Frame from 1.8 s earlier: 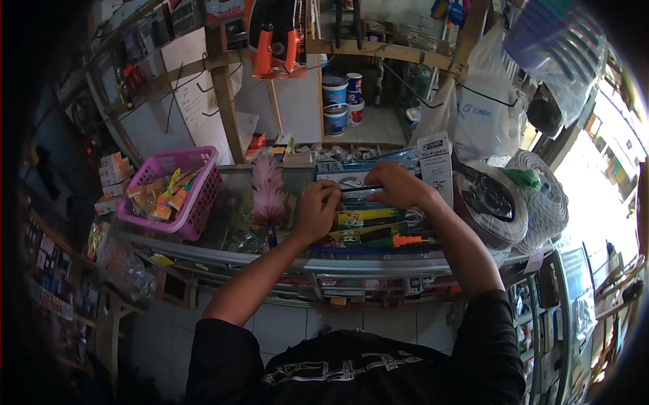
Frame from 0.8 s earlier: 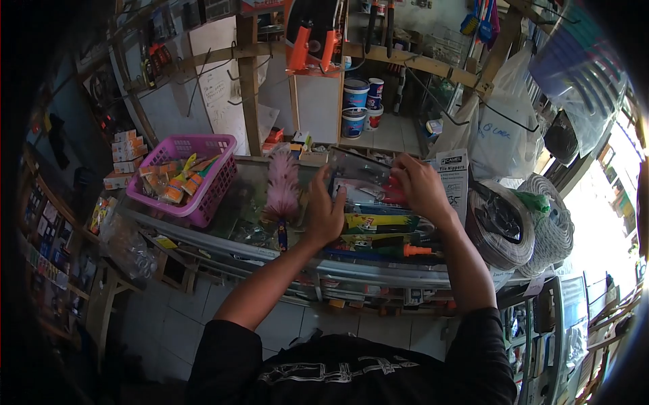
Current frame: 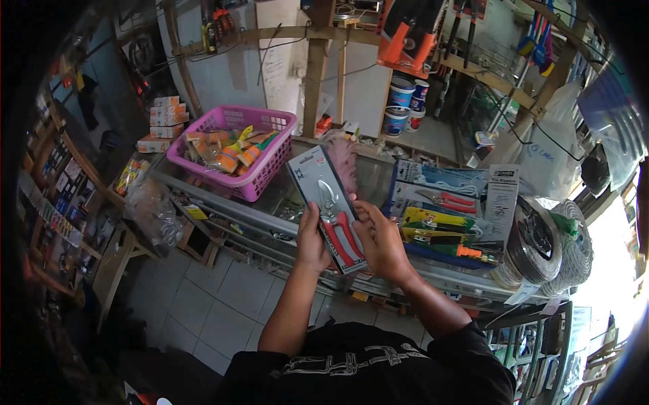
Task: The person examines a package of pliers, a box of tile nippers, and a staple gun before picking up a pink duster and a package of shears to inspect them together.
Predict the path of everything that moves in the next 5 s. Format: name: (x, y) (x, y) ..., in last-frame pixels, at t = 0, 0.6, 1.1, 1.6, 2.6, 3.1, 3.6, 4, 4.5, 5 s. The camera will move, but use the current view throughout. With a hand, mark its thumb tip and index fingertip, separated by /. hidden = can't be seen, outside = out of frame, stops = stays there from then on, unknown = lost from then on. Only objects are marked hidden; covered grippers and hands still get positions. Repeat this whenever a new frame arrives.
packaged red-handled pruning shears: (328, 210) (282, 225) (289, 215) (290, 179) (319, 185) (327, 175) (298, 158) (310, 173) (329, 199) (346, 194)
pink feather duster: (344, 167) (336, 177) (336, 168) (301, 217) (353, 195) (330, 203) (322, 211) (318, 217) (384, 159) (407, 175)
left hand: (309, 201)/(332, 189) (257, 216)/(285, 202) (262, 204)/(292, 192) (264, 180)/(296, 164) (297, 173)/(331, 160) (302, 179)/(339, 173) (271, 167)/(308, 149) (281, 173)/(318, 162) (299, 184)/(341, 176) (325, 175)/(350, 161)
right hand: (358, 224)/(357, 205) (330, 219)/(345, 200) (341, 216)/(341, 210) (350, 255)/(353, 251) (384, 261)/(388, 252) (388, 246)/(388, 236) (385, 257)/(382, 259) (379, 262)/(381, 257) (400, 228)/(400, 223) (422, 249)/(413, 253)

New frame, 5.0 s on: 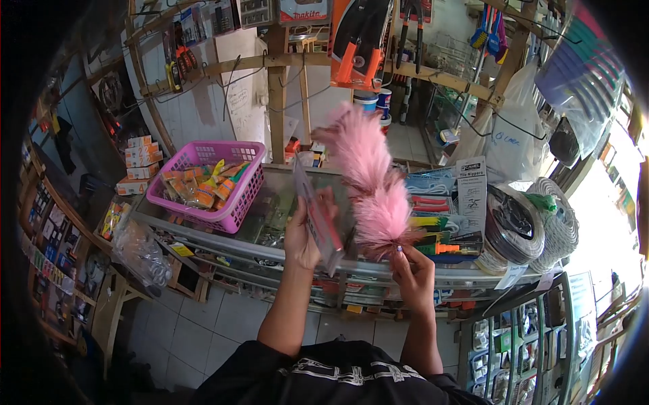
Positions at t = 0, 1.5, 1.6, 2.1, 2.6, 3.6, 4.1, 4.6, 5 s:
packaged red-handled pruning shears: (317, 215) (265, 206) (249, 201) (283, 236) (286, 236) (276, 243) (259, 246) (251, 220) (234, 168)
pink feather duster: (372, 187) (283, 242) (289, 225) (294, 195) (310, 189) (302, 185) (308, 197) (282, 205) (282, 205)
left hand: (296, 200)/(317, 183) (233, 201)/(259, 179) (235, 208)/(256, 188) (255, 220)/(281, 207) (254, 206)/(282, 205) (269, 227)/(273, 220) (250, 231)/(255, 223) (239, 203)/(249, 195) (221, 150)/(231, 141)
right hand: (397, 253)/(390, 258) (346, 273)/(346, 266) (345, 266)/(347, 260) (334, 252)/(334, 247) (348, 244)/(345, 255) (325, 233)/(329, 234) (323, 240)/(328, 232) (282, 229)/(286, 207) (242, 180)/(252, 142)

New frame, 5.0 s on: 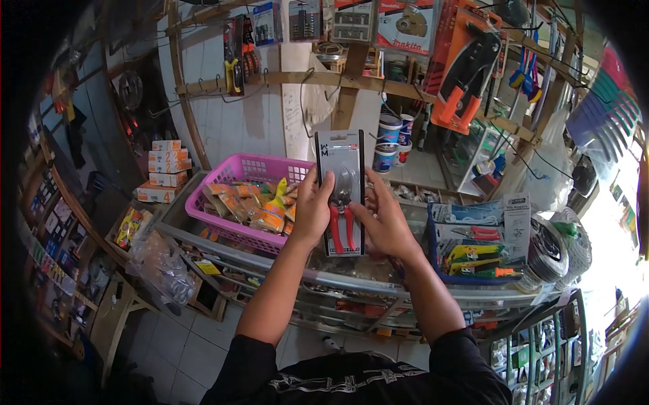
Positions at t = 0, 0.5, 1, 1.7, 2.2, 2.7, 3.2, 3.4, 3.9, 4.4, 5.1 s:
packaged red-handled pruning shears: (342, 193) (339, 156) (332, 146) (335, 154) (334, 158) (338, 164) (339, 164) (336, 161) (341, 141) (337, 130) (340, 119)
left hand: (330, 171)/(337, 163) (329, 132)/(334, 125) (319, 123)/(323, 116) (319, 116)/(320, 87) (326, 111)/(324, 87) (326, 109)/(330, 93) (326, 111)/(330, 95) (328, 127)/(327, 102) (338, 167)/(328, 126) (334, 154)/(327, 115) (331, 143)/(329, 104)
right hand: (354, 208)/(364, 169) (348, 164)/(361, 129) (346, 155)/(357, 120) (344, 151)/(348, 121) (344, 149)/(349, 123) (347, 149)/(351, 127) (349, 149)/(353, 129) (346, 156)/(351, 135) (347, 159)/(354, 130) (338, 148)/(350, 118) (339, 137)/(349, 106)

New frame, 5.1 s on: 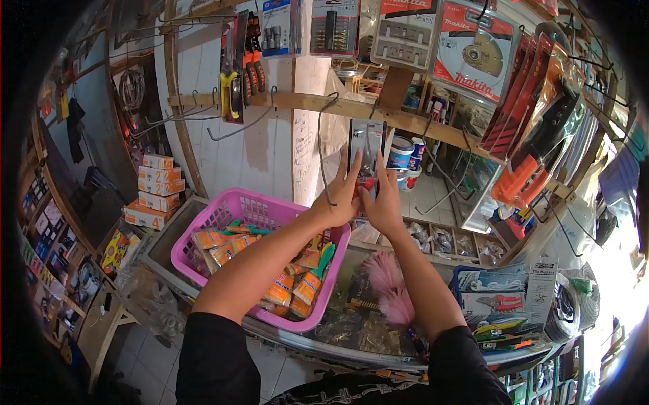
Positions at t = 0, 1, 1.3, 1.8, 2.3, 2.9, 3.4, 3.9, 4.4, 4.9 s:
packaged red-handled pruning shears: (494, 303) (494, 303) (494, 303) (494, 303) (494, 304) (490, 303) (498, 294) (503, 320) (410, 353) (358, 353)
left hand: (353, 197)/(356, 148) (398, 334)/(407, 275) (433, 355)/(439, 311) (491, 328)/(495, 309) (498, 317)/(494, 315) (497, 318)/(493, 315) (496, 317)/(491, 314) (482, 330)/(480, 308) (399, 361)/(425, 334) (341, 361)/(370, 341)
right hand: (364, 191)/(382, 153) (396, 318)/(413, 267) (447, 348)/(455, 305) (512, 325)/(507, 300) (513, 309)/(509, 290) (506, 309)/(506, 293) (514, 304)/(516, 281) (520, 339)/(526, 304) (442, 374)/(443, 351) (406, 337)/(419, 318)

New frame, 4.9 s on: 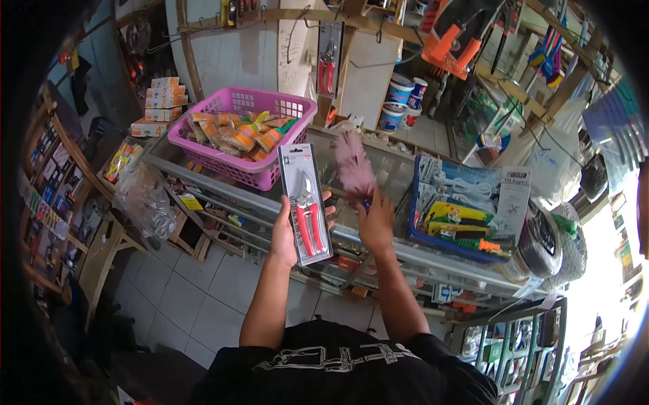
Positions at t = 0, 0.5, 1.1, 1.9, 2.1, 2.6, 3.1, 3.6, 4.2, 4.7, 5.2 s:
packaged red-handled pruning shears: (305, 204) (310, 193) (279, 162) (322, 210) (321, 213) (286, 189) (279, 171) (278, 199) (295, 209) (295, 183) (306, 187)
pink feather duster: (355, 170) (352, 170) (300, 213) (333, 143) (329, 147) (326, 188) (296, 208) (300, 194) (286, 176) (279, 189) (305, 215)
left hand: (282, 195)/(316, 187) (287, 185)/(313, 183) (261, 169)/(297, 150) (290, 192)/(333, 198) (289, 195)/(336, 200) (256, 187)/(285, 174) (266, 185)/(295, 169) (247, 191)/(281, 175) (262, 190)/(288, 179) (267, 193)/(285, 181) (279, 194)/(304, 186)
right hand: (361, 208)/(375, 190) (355, 237)/(357, 231) (345, 262)/(345, 248) (377, 215)/(381, 195) (393, 203)/(396, 183) (365, 244)/(371, 229) (345, 268)/(346, 254) (339, 255)/(338, 245) (329, 237)/(331, 229) (329, 248)/(334, 231) (359, 257)/(361, 240)

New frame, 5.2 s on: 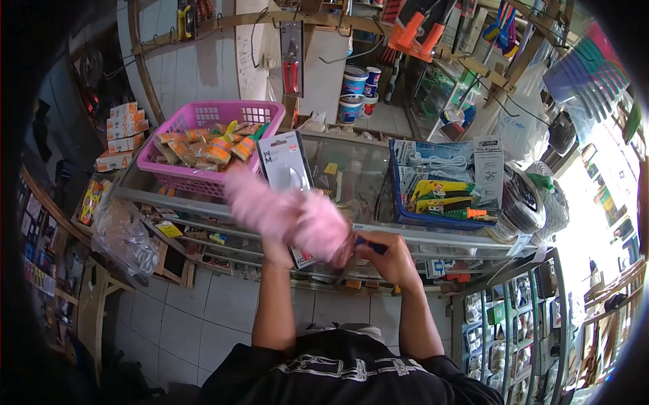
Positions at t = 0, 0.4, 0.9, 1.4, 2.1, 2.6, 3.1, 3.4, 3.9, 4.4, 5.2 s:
packaged red-handled pruning shears: (292, 189) (305, 203) (313, 207) (284, 154) (290, 179) (295, 196) (302, 208) (301, 207) (275, 230) (281, 233) (298, 243)
pink feather duster: (295, 218) (339, 167) (337, 188) (322, 206) (309, 183) (289, 184) (305, 154) (303, 163) (273, 204) (297, 152) (310, 164)
left hand: (268, 201)/(291, 189) (287, 182)/(315, 181) (281, 169)/(313, 154) (254, 150)/(287, 137) (263, 173)/(289, 151) (261, 188)/(291, 172) (275, 187)/(303, 176) (272, 183)/(299, 168) (222, 205)/(249, 178) (244, 225)/(275, 204) (261, 236)/(287, 212)
right hand: (360, 247)/(358, 230) (374, 234)/(373, 224) (387, 251)/(390, 231) (381, 254)/(380, 243) (350, 246)/(351, 240) (348, 235)/(348, 223) (341, 219)/(344, 208) (352, 223)/(350, 211) (342, 239)/(336, 229) (325, 210)/(321, 209) (320, 207)/(325, 185)

